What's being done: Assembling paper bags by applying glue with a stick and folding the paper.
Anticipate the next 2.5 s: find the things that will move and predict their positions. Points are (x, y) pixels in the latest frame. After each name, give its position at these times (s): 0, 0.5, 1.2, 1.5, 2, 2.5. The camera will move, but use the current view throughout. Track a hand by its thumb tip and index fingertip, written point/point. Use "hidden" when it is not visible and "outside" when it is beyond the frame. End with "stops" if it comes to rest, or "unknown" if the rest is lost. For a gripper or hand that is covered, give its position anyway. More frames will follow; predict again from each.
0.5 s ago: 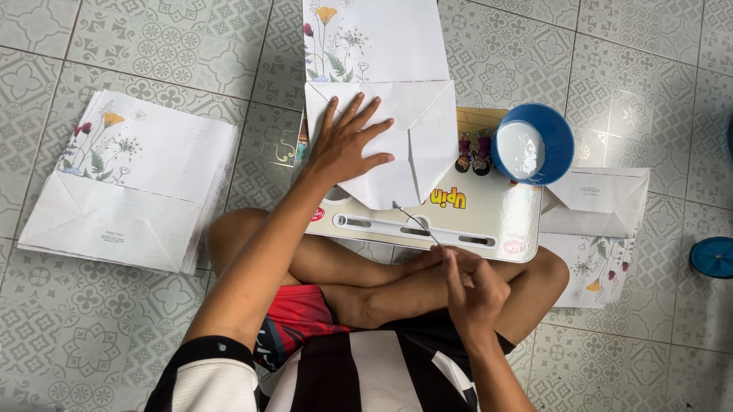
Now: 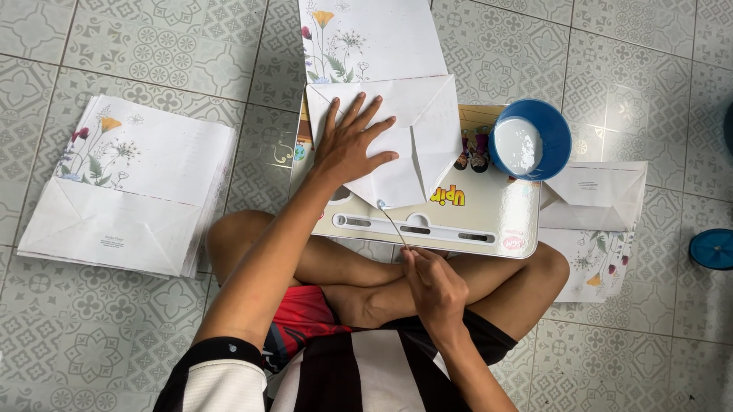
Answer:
thin glue applicator stick: (395, 228) (432, 226) (440, 226) (380, 209) (338, 189) (349, 187)
left hand: (395, 155)/(392, 121) (390, 165)/(389, 125) (363, 166)/(388, 127) stops
right hand: (404, 251)/(412, 264) (439, 250)/(445, 264) (455, 247)/(458, 262) (402, 224)/(403, 234) (359, 204)/(362, 211) (368, 200)/(372, 207)

